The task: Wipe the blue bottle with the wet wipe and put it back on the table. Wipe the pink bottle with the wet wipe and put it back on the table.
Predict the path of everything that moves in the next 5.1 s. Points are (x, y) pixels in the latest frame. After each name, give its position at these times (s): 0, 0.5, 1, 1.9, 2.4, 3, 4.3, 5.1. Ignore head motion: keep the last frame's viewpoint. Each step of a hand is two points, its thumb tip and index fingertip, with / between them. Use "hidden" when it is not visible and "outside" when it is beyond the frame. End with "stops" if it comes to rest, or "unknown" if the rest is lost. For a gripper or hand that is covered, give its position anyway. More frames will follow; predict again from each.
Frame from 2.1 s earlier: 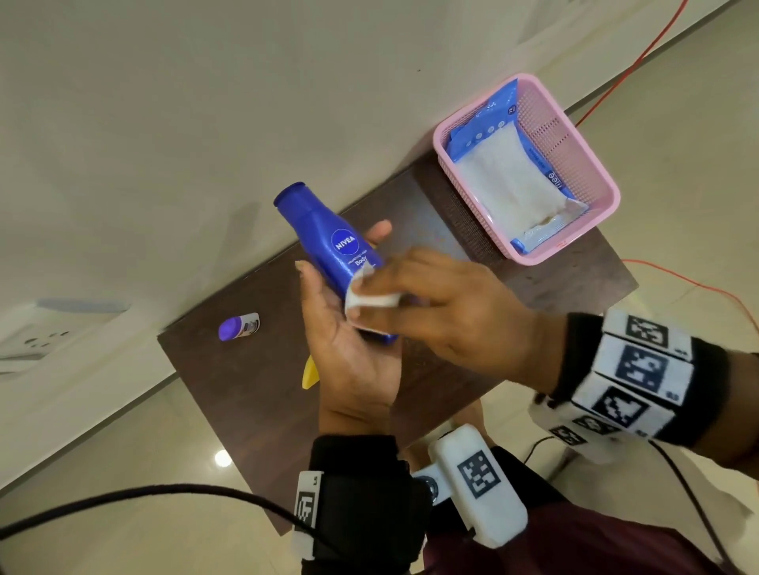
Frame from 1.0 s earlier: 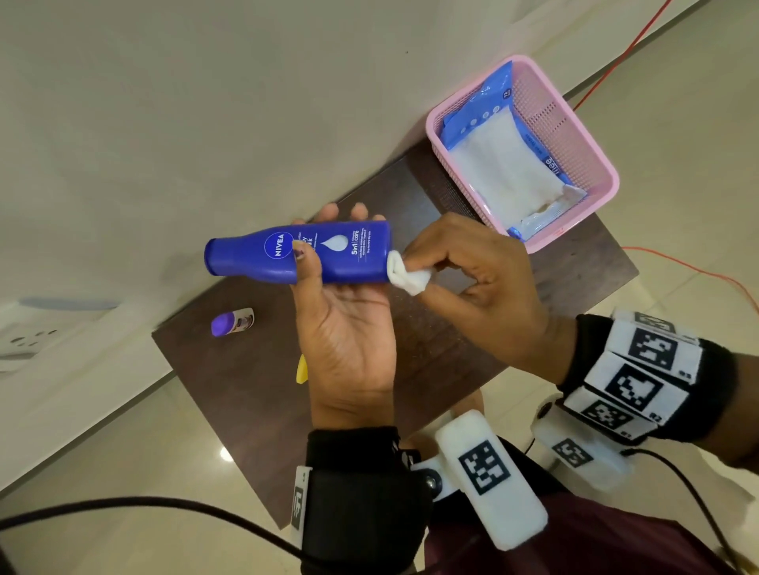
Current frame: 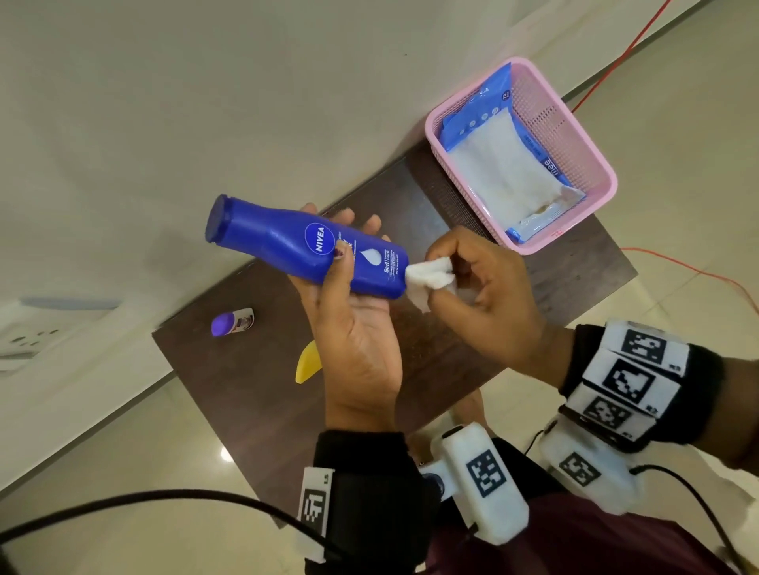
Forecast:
blue Nivea lotion bottle: (313, 247) (368, 266) (408, 289) (381, 269) (405, 242) (403, 155) (400, 148) (400, 148)
peach-pink bottle: hidden (331, 252) (331, 252) (331, 252) (331, 252) (331, 252) (331, 252) (373, 309)
white wet wipe: (431, 276) (415, 292) (408, 236) (462, 335) (421, 276) (409, 196) (367, 261) (416, 330)
left hand: (349, 237)/(326, 221) (398, 283)/(343, 241) (440, 306)/(377, 258) (403, 292)/(371, 256) (427, 286)/(379, 240) (415, 335)/(390, 302) (401, 366)/(390, 330) (383, 316)/(377, 288)
right hand: (417, 284)/(417, 269) (411, 301)/(392, 291) (411, 254)/(383, 241) (408, 311)/(426, 318) (386, 279)/(407, 248) (381, 189)/(411, 162) (334, 278)/(339, 232) (377, 286)/(379, 306)

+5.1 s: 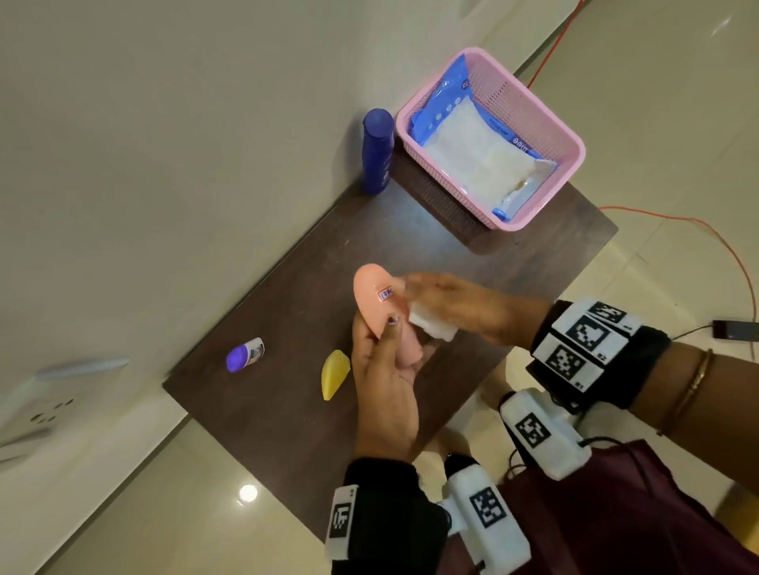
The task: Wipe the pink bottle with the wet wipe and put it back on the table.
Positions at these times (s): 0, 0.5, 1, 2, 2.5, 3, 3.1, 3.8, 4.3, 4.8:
peach-pink bottle: (385, 311) (370, 280) (396, 287) (380, 265) (389, 273) (387, 271) (393, 272) (382, 277) (374, 286) (376, 290)
white wet wipe: (432, 322) (374, 294) (371, 229) (409, 265) (384, 224) (403, 270) (386, 238) (389, 253) (402, 276) (378, 265)
left hand: (398, 316)/(383, 290) (350, 293)/(394, 269) (338, 279)/(385, 234) (356, 254)/(408, 229) (343, 261)/(387, 223) (332, 272)/(387, 228) (338, 269)/(392, 224) (360, 258)/(403, 241) (352, 273)/(372, 260) (347, 270)/(386, 252)
right hand: (387, 288)/(389, 307) (397, 310)/(373, 306) (396, 239)/(369, 228) (430, 268)/(408, 262) (395, 231)/(379, 214) (418, 268)/(394, 266) (406, 241)/(382, 231) (405, 250)/(380, 236) (420, 279)/(400, 261) (391, 268)/(369, 249)

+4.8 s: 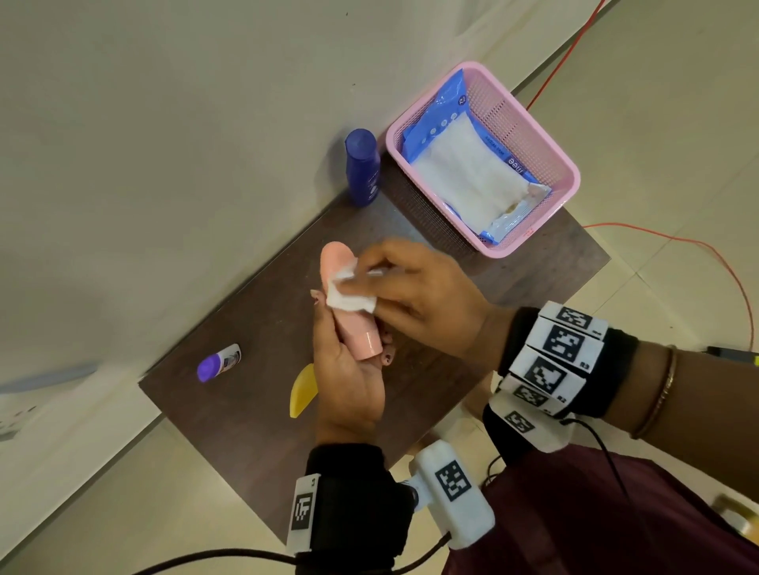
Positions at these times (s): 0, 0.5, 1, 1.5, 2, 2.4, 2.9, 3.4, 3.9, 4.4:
peach-pink bottle: (352, 311) (341, 282) (341, 290) (345, 293) (323, 294) (310, 287) (310, 286) (317, 302) (330, 295) (316, 304)
white wet wipe: (349, 293) (341, 308) (352, 269) (351, 264) (371, 314) (365, 315) (370, 311) (375, 315) (386, 328) (386, 323)
left hand: (319, 293)/(360, 277) (317, 297)/(359, 278) (312, 281)/(349, 257) (312, 286)/(347, 254) (314, 283)/(324, 257) (324, 286)/(289, 264) (333, 288)/(289, 267) (321, 302)/(333, 277) (355, 299)/(320, 276) (341, 309)/(318, 280)
right hand: (362, 297)/(340, 276) (359, 323)/(335, 303) (366, 274)/(352, 252) (363, 269)/(347, 253) (381, 331)/(356, 289) (362, 326)/(346, 302) (372, 310)/(350, 292) (347, 325)/(333, 313) (364, 312)/(357, 323) (371, 317)/(356, 328)

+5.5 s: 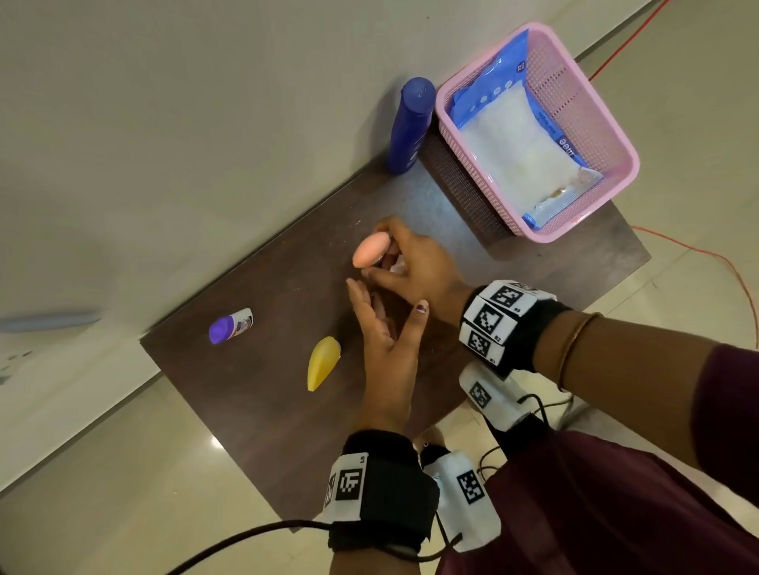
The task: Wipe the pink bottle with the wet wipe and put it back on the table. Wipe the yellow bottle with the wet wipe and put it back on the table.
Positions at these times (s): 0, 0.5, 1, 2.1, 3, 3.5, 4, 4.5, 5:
peach-pink bottle: (372, 250) (340, 200) (330, 195) stops
yellow bottle with white cap: (324, 362) (324, 362) (324, 362) (353, 336) (403, 311) (401, 308) (398, 305) (410, 303) (386, 285)
white wet wipe: (397, 266) (366, 218) (357, 217) (424, 286) (384, 254) (397, 266) (403, 324) (387, 251) (394, 313)
left hand: (422, 304)/(353, 274) (393, 369)/(394, 351) (358, 365)/(317, 369) (373, 329)/(341, 305) (329, 292)/(382, 253) unknown
right hand: (365, 271)/(373, 234) (336, 221)/(348, 188) (326, 217)/(340, 185) (426, 293)/(428, 251) (399, 264)/(370, 258) (411, 283)/(385, 276) (415, 341)/(398, 338) (401, 267)/(378, 253) (392, 319)/(378, 321)

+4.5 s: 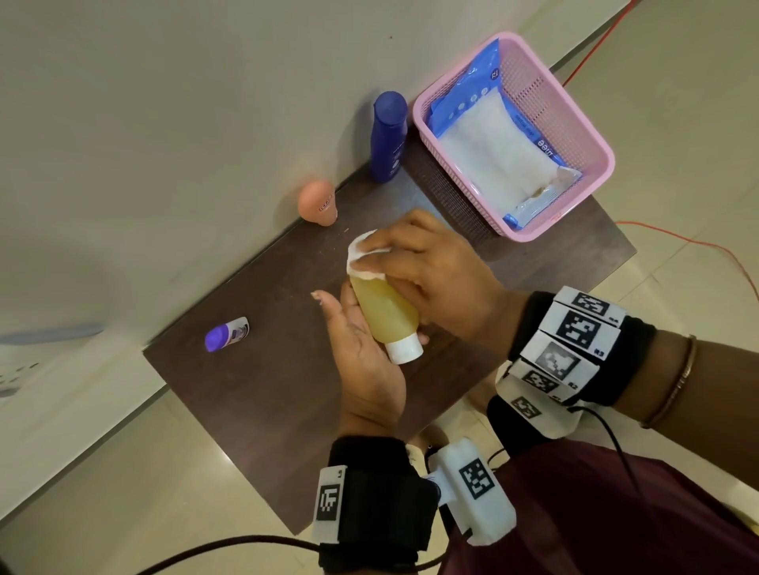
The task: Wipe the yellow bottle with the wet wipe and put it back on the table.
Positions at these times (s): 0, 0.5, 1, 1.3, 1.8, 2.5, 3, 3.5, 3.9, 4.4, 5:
yellow bottle with white cap: (384, 303) (362, 288) (361, 291) (378, 301) (361, 294) (354, 293) (367, 293) (365, 283) (358, 276) (347, 289) (332, 285)
white wet wipe: (365, 256) (374, 315) (364, 325) (360, 254) (365, 268) (381, 284) (365, 248) (361, 283) (357, 289) (382, 318) (394, 283)
left hand: (319, 286)/(374, 250) (303, 292)/(356, 258) (289, 297)/(357, 255) (297, 294)/(372, 252) (290, 285)/(352, 246) (329, 282)/(340, 255) (345, 274)/(358, 243) (290, 287)/(356, 239) (291, 291)/(351, 247) (321, 275)/(334, 255) (314, 279)/(308, 256)
right hand: (379, 271)/(358, 258) (372, 321)/(360, 323) (379, 327)/(362, 323) (380, 265)/(352, 255) (377, 279)/(353, 279) (395, 282)/(370, 287) (385, 259)/(361, 246) (374, 301)/(359, 289) (369, 306)/(353, 296) (389, 328)/(370, 322) (410, 286)/(391, 277)

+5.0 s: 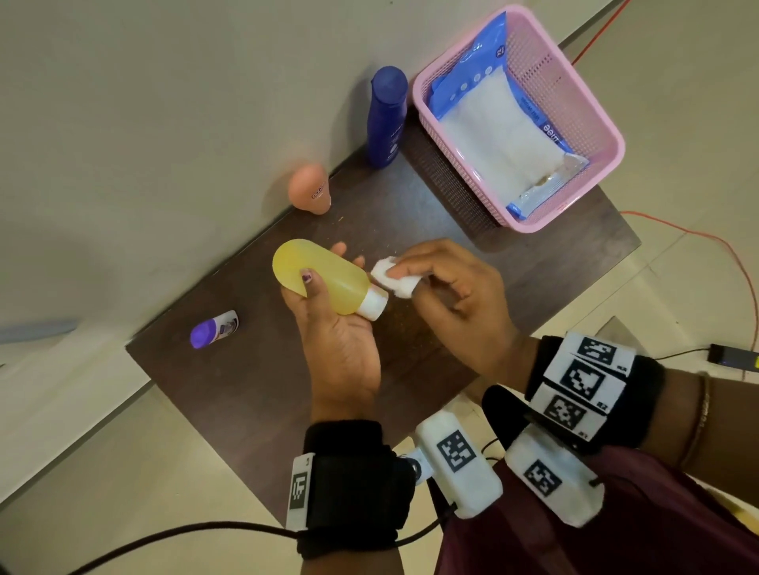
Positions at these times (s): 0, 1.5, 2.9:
yellow bottle with white cap: (328, 279) (345, 289) (348, 294)
white wet wipe: (395, 276) (392, 282) (340, 251)
left hand: (309, 272)/(302, 247) (330, 278)/(305, 250) (305, 268)/(331, 246)
right hand: (411, 280)/(392, 270) (396, 277)/(386, 251) (358, 264)/(330, 240)

